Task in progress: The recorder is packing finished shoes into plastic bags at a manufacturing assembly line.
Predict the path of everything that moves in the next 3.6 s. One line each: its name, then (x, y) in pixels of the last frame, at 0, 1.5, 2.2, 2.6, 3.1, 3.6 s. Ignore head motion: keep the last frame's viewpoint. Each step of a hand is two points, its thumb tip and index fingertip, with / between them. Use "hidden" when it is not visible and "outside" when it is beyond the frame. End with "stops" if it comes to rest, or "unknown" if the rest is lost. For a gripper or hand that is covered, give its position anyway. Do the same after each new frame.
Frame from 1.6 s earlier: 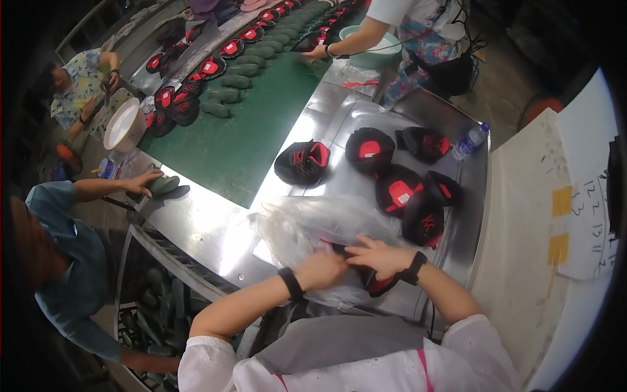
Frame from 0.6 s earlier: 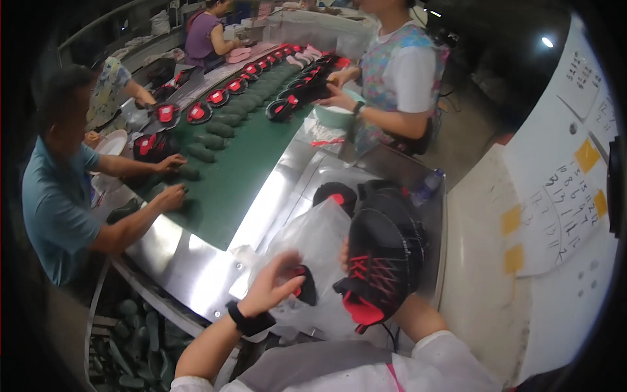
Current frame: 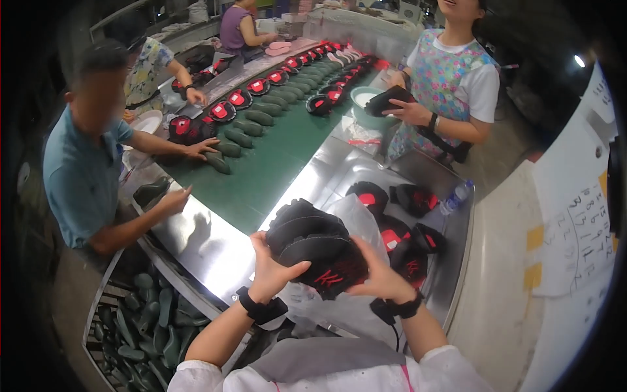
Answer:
translucent white plastic bag: (343, 255) (343, 255) (343, 255) (346, 251) (343, 254) (322, 262)
black and red shoe upper: (306, 233) (324, 204) (342, 183) (266, 186) (222, 127) (222, 127)
black and red shoe upper: (328, 267) (337, 262) (423, 240) hidden hidden hidden
black and red shoe upper: (327, 273) (327, 273) (327, 273) (327, 273) (332, 270) (314, 272)
left hand: (297, 252)/(271, 231) (287, 217)/(288, 207) (319, 185)/(327, 183) (240, 181)/(244, 176) (319, 284)/(321, 274) (284, 297)/(281, 296)
right hand: (368, 261)/(362, 237) (362, 283)/(370, 270) (443, 239)/(437, 236) (401, 240)/(400, 234) (342, 278)/(342, 270) (330, 256)/(322, 244)

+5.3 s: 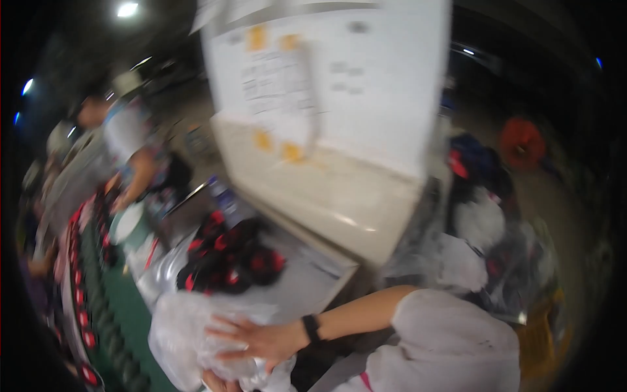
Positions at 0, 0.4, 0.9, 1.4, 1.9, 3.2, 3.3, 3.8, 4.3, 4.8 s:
translucent white plastic bag: (201, 338) (425, 283) (521, 210) (509, 215) (488, 224) hidden hidden hidden hidden hidden
clear plastic bag of shoe uppers: (514, 269) (514, 269) (514, 269) (514, 269) (511, 275) (332, 195) (227, 281) (204, 355) (227, 362) (213, 359)
black and red shoe upper: hidden (227, 285) (227, 285) (227, 285) (227, 285) (227, 285) (227, 285) (227, 285) (226, 284) (191, 282)
left hand: (230, 366)/(216, 349) (351, 332)/(341, 319) (490, 272)/(496, 247) (475, 248)/(479, 233) (460, 243)/(456, 236) (335, 323)/(311, 302) (264, 347)/(230, 337) (231, 389)/(230, 390) outside outside/(234, 391)
right hand: (256, 362)/(221, 355) (378, 302)/(367, 294) (492, 233)/(493, 226) (506, 252)/(504, 235) (522, 258)/(527, 241) unknown

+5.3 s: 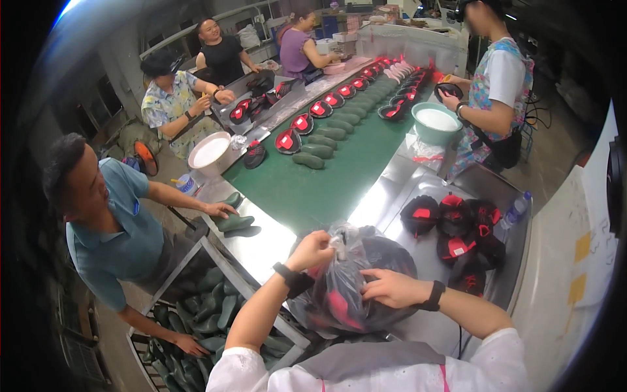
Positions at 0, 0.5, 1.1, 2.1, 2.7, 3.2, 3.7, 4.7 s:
clear plastic bag of shoe uppers: (358, 279) (355, 289) (341, 298) (338, 280) (329, 291) (340, 288) stops
black and red shoe upper: hidden hidden hidden hidden hidden (342, 293) (346, 268) (394, 294)
left hand: (332, 251)/(332, 243) (325, 254)/(321, 238) (301, 246)/(302, 244) (242, 266)/(241, 265) (309, 289)/(316, 267) (287, 307)/(287, 305) (369, 309)/(354, 275) (288, 278)/(302, 269)
right hand: (377, 298)/(365, 297) (338, 247)/(334, 249) (330, 271)/(332, 263) (458, 237)/(458, 235) (334, 286)/(338, 269) (411, 309)/(408, 306) (389, 288)/(388, 280) (391, 302)/(380, 269)

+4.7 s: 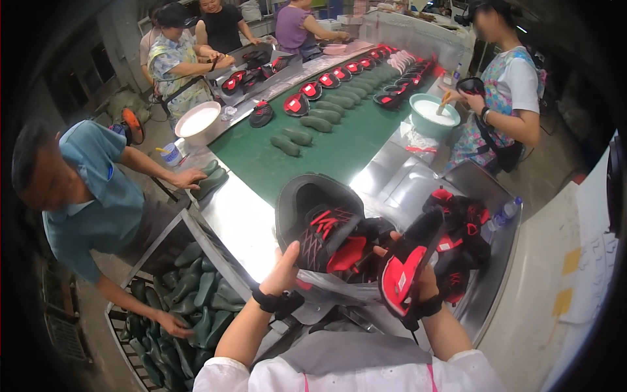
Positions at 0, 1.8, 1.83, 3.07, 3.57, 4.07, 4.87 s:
clear plastic bag of shoe uppers: (348, 269) (360, 252) (362, 247) (363, 276) stops
black and red shoe upper: (318, 223) (288, 89) stops
stack of black and red shoe uppers: hidden (366, 247) (368, 247) (385, 259) (369, 219) (354, 213) (325, 195)
left hand: (298, 244)/(312, 235) (366, 288)/(375, 275) (367, 289)/(375, 277) (358, 293)/(367, 279) (333, 243)/(350, 236) (311, 215)/(328, 215) (319, 217)/(320, 205)
right hand: (413, 268)/(395, 237) (413, 255)/(414, 248) (413, 253)/(415, 246) (404, 278)/(425, 234) (393, 265)/(448, 218) (379, 258)/(434, 204) (408, 258)/(409, 215)

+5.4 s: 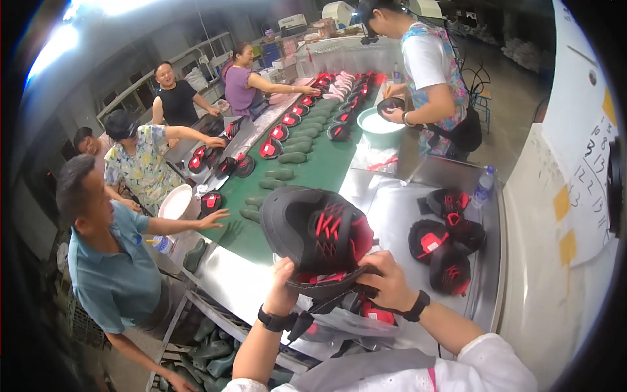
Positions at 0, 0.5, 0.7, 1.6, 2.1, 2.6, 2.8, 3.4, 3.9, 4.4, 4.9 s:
stack of black and red shoe uppers: (315, 235) (317, 229) (365, 234) (411, 288) (414, 266) (267, 191) (250, 174) stops
black and red shoe upper: (333, 286) (451, 267) hidden hidden hidden hidden hidden hidden hidden hidden hidden
black and red shoe upper: hidden hidden hidden (344, 242) (395, 196) stops
black and red shoe upper: hidden hidden hidden hidden hidden hidden hidden (321, 269) (290, 244) hidden hidden
black and red shoe uppers: hidden hidden hidden hidden hidden hidden hidden hidden hidden (302, 255) (321, 252)
left hand: (291, 263)/(305, 253) (299, 252)/(295, 247) (333, 271)/(330, 267) (310, 273)/(309, 254) (378, 274)/(366, 243) (227, 208)/(233, 213) (257, 210)/(258, 209) (313, 273)/(304, 252) (276, 261)/(276, 250) (308, 259)/(304, 258) (295, 261)/(291, 261)
right hand: (367, 286)/(359, 280) (466, 270)/(459, 241) (412, 280)/(396, 235) (413, 294)/(404, 270) (418, 273)/(412, 257) (367, 286)/(362, 276) (365, 295)/(361, 291) (346, 269)/(342, 256) (329, 278)/(325, 266) (328, 280)/(325, 276) (329, 277)/(328, 266)

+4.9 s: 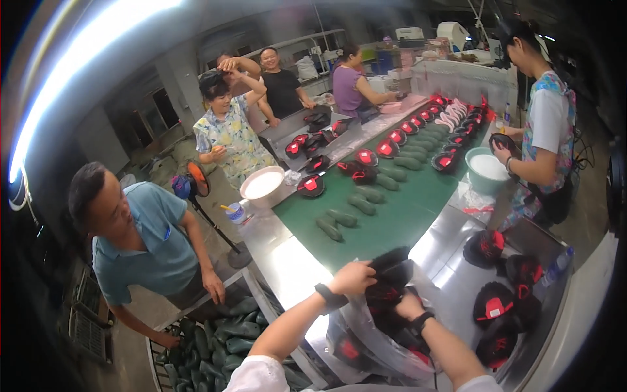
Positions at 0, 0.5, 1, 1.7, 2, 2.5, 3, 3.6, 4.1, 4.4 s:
black and red shoe uppers: (389, 277) (344, 242) (374, 255) (433, 295) (429, 303) (316, 226) (332, 187) stops
black and red shoe upper: hidden (408, 310) (429, 311) (425, 335) (411, 346) hidden hidden hidden hidden hidden
black and red shoe upper: hidden hidden hidden hidden hidden hidden (406, 307) (394, 309) (408, 273) (408, 267)
black and red shoe upper: hidden hidden hidden hidden hidden hidden hidden hidden (433, 290) (491, 297)
left hand: (366, 282)/(361, 280) (310, 254)/(320, 245) (357, 271)/(358, 265) (418, 337)/(423, 309) (420, 320)/(420, 303) (292, 222)/(282, 233) (398, 302)/(406, 288) (395, 315)/(398, 299) (384, 284)/(394, 270) (376, 278)/(394, 269)
right hand: (388, 304)/(391, 293) (438, 291)/(425, 287) (450, 277)/(447, 254) (440, 309)/(453, 290) (438, 310)/(457, 281) (438, 333)/(437, 325) (415, 326)/(417, 315) (405, 351)/(405, 337) (435, 305)/(444, 278) (472, 318)/(472, 299)

